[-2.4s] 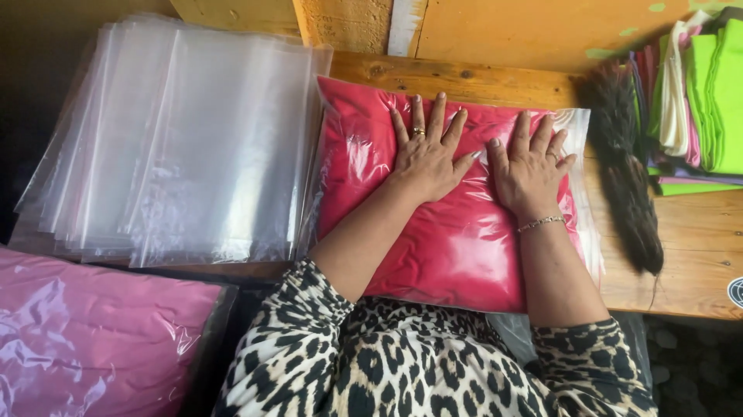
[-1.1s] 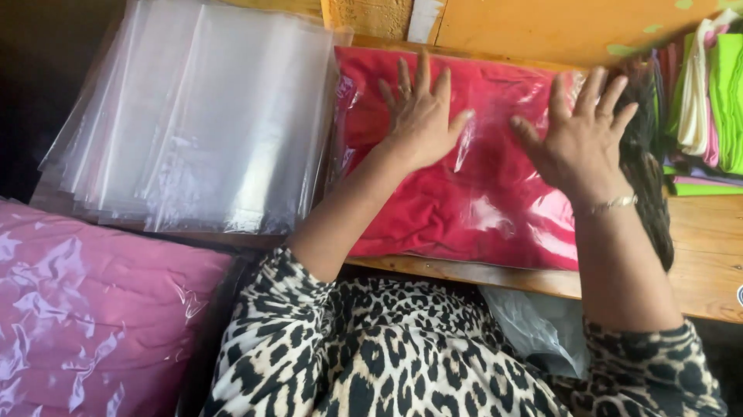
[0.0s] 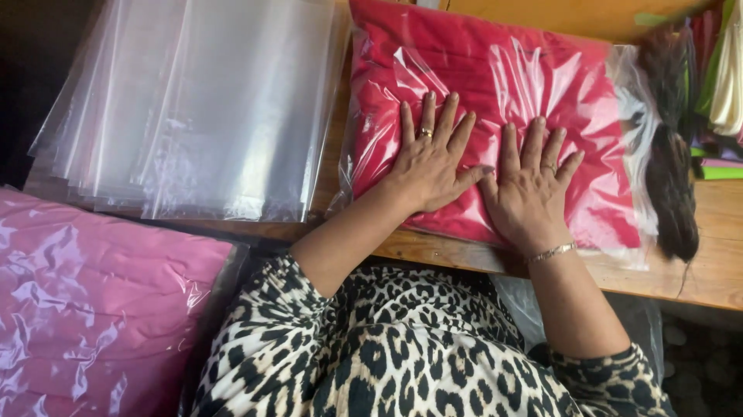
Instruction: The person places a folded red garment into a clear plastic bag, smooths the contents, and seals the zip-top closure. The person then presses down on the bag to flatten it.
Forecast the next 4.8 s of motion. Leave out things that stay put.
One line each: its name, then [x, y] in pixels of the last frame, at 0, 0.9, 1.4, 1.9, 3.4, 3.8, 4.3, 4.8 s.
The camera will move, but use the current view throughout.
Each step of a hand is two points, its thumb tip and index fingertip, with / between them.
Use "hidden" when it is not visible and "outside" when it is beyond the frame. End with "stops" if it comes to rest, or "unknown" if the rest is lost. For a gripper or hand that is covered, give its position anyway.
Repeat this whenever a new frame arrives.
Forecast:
clear zip bag with red garment: [492, 130] [487, 137] [487, 137] [489, 129] [488, 130] [487, 139] [490, 150] [488, 145]
left hand: [489, 173]/[470, 115] [481, 108]/[459, 57] [474, 115]/[455, 66] [475, 111]/[457, 60] [483, 110]/[462, 61] [474, 129]/[455, 81] [529, 111]/[499, 66] [502, 89]/[498, 50]
right hand: [481, 173]/[509, 127] [532, 135]/[573, 102] [522, 132]/[565, 102] [524, 128]/[567, 96] [520, 121]/[561, 91] [524, 136]/[563, 104] [532, 100]/[569, 65] [502, 93]/[541, 62]

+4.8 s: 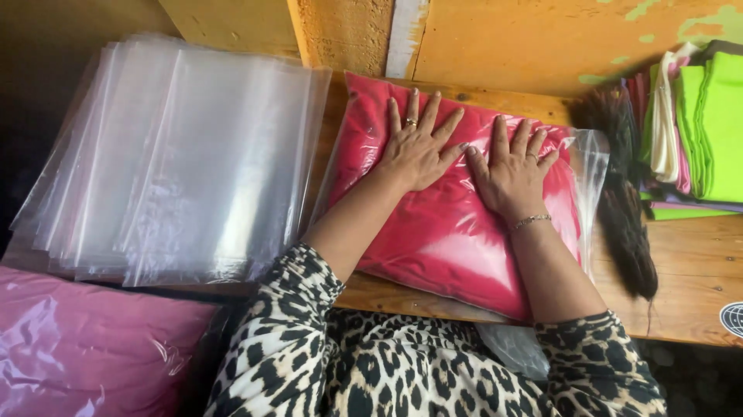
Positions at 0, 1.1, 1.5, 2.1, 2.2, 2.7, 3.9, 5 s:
left hand: [467, 146]/[461, 110] [462, 159]/[457, 124] [462, 162]/[457, 126] [442, 132]/[417, 100] [445, 133]/[417, 101] [431, 145]/[403, 108] [524, 183]/[525, 133] [533, 195]/[537, 146]
right hand: [468, 148]/[501, 119] [473, 154]/[500, 126] [472, 160]/[499, 129] [469, 147]/[501, 116] [469, 146]/[501, 116] [595, 139]/[617, 134] [604, 141]/[596, 157] [574, 222]/[566, 221]

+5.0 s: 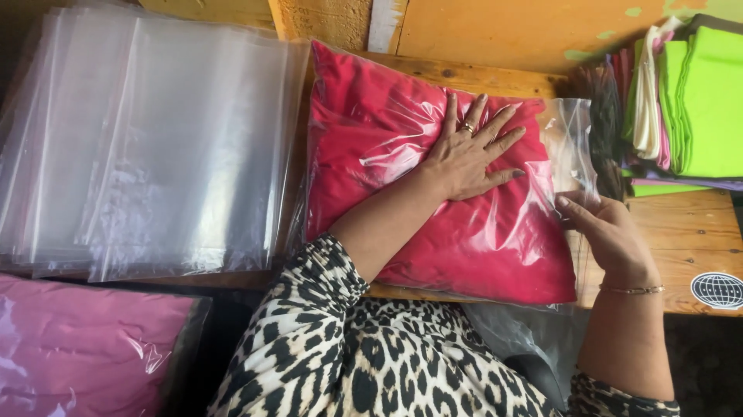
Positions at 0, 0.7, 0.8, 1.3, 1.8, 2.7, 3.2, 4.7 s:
clear zip bag with red garment: [441, 183] [439, 184] [438, 183] [438, 183] [438, 185] [439, 184] [434, 181] [433, 198]
left hand: [522, 176]/[525, 126] [544, 209]/[560, 157] [544, 213]/[561, 158] [539, 207]/[553, 163] [540, 208]/[554, 164] [537, 206]/[541, 163] [539, 199]/[543, 158] [441, 107]/[417, 57]
right hand: [561, 203]/[552, 201] [566, 184]/[552, 200] [570, 183]/[554, 195] [564, 235]/[556, 235] [588, 246]/[572, 252] [569, 277]/[576, 285] [533, 279]/[525, 266] [545, 191]/[576, 145]

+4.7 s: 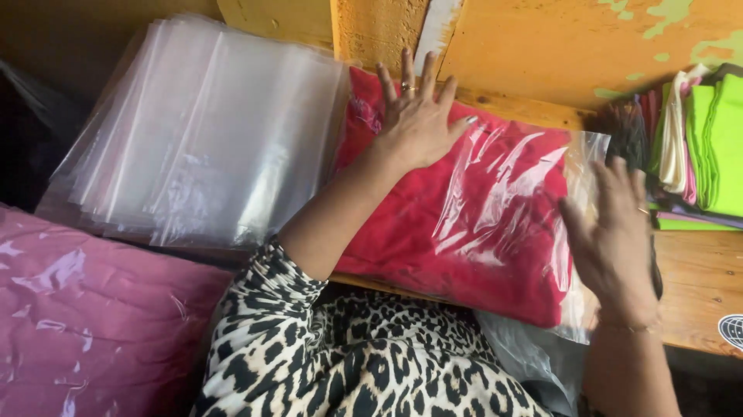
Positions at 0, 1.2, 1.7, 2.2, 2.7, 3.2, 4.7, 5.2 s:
clear zip bag with red garment: [460, 202] [462, 188] [463, 185] [463, 188] [462, 193] [468, 183] [489, 143] [489, 146]
left hand: [475, 118]/[457, 74] [450, 134]/[426, 98] [452, 136]/[427, 99] [448, 122]/[427, 95] [457, 212]/[441, 165] [459, 209]/[445, 162] [483, 289]/[490, 254] [465, 141]/[456, 102]
right hand: [567, 201]/[599, 162] [468, 151]/[497, 121] [469, 153]/[497, 121] [476, 149]/[500, 117] [449, 241]/[471, 195] [455, 239]/[474, 193] [517, 253]/[526, 234] [493, 148]/[525, 111]

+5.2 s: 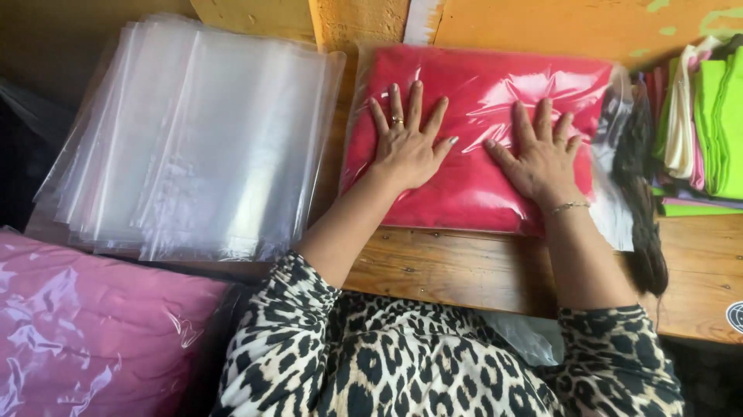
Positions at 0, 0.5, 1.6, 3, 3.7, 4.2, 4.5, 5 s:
clear zip bag with red garment: [482, 141] [484, 182] [481, 167] [461, 192] [459, 186] [456, 188] [457, 187] [449, 183]
left hand: [455, 138]/[446, 96] [459, 183]/[447, 139] [470, 147]/[459, 109] [543, 174]/[533, 115] [524, 176]/[524, 117] [519, 177]/[514, 123] [530, 176]/[521, 116] [564, 210]/[565, 149]
right hand: [485, 144]/[518, 102] [502, 213]/[528, 168] [473, 148]/[504, 111] [594, 148]/[541, 148] [612, 124]/[610, 122] [624, 214]/[593, 235] [594, 254]/[582, 249] [597, 241]/[579, 234]

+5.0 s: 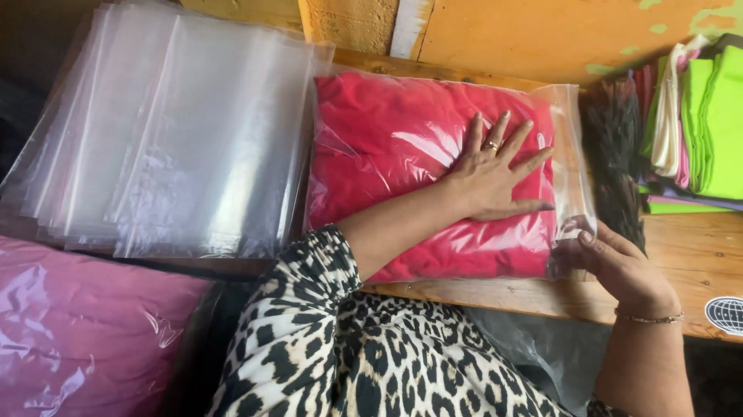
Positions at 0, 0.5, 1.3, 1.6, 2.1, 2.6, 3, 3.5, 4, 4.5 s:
clear zip bag with red garment: [439, 178] [441, 176] [448, 176] [450, 177] [443, 182] [450, 205] [453, 201] stops
left hand: [554, 207]/[555, 146] [538, 202]/[543, 140] [529, 147]/[531, 110] [526, 132]/[522, 102] [473, 136]/[451, 88] [488, 154]/[485, 105] [476, 154]/[439, 111] [470, 157]/[436, 116] [466, 154]/[435, 114] [499, 161]/[468, 114]
right hand: [585, 239]/[568, 231] [574, 229]/[564, 234] [489, 216]/[524, 168] [475, 214]/[503, 173] [481, 230]/[503, 184] [494, 202]/[518, 156] [469, 163]/[486, 127] [466, 164]/[479, 126] stops

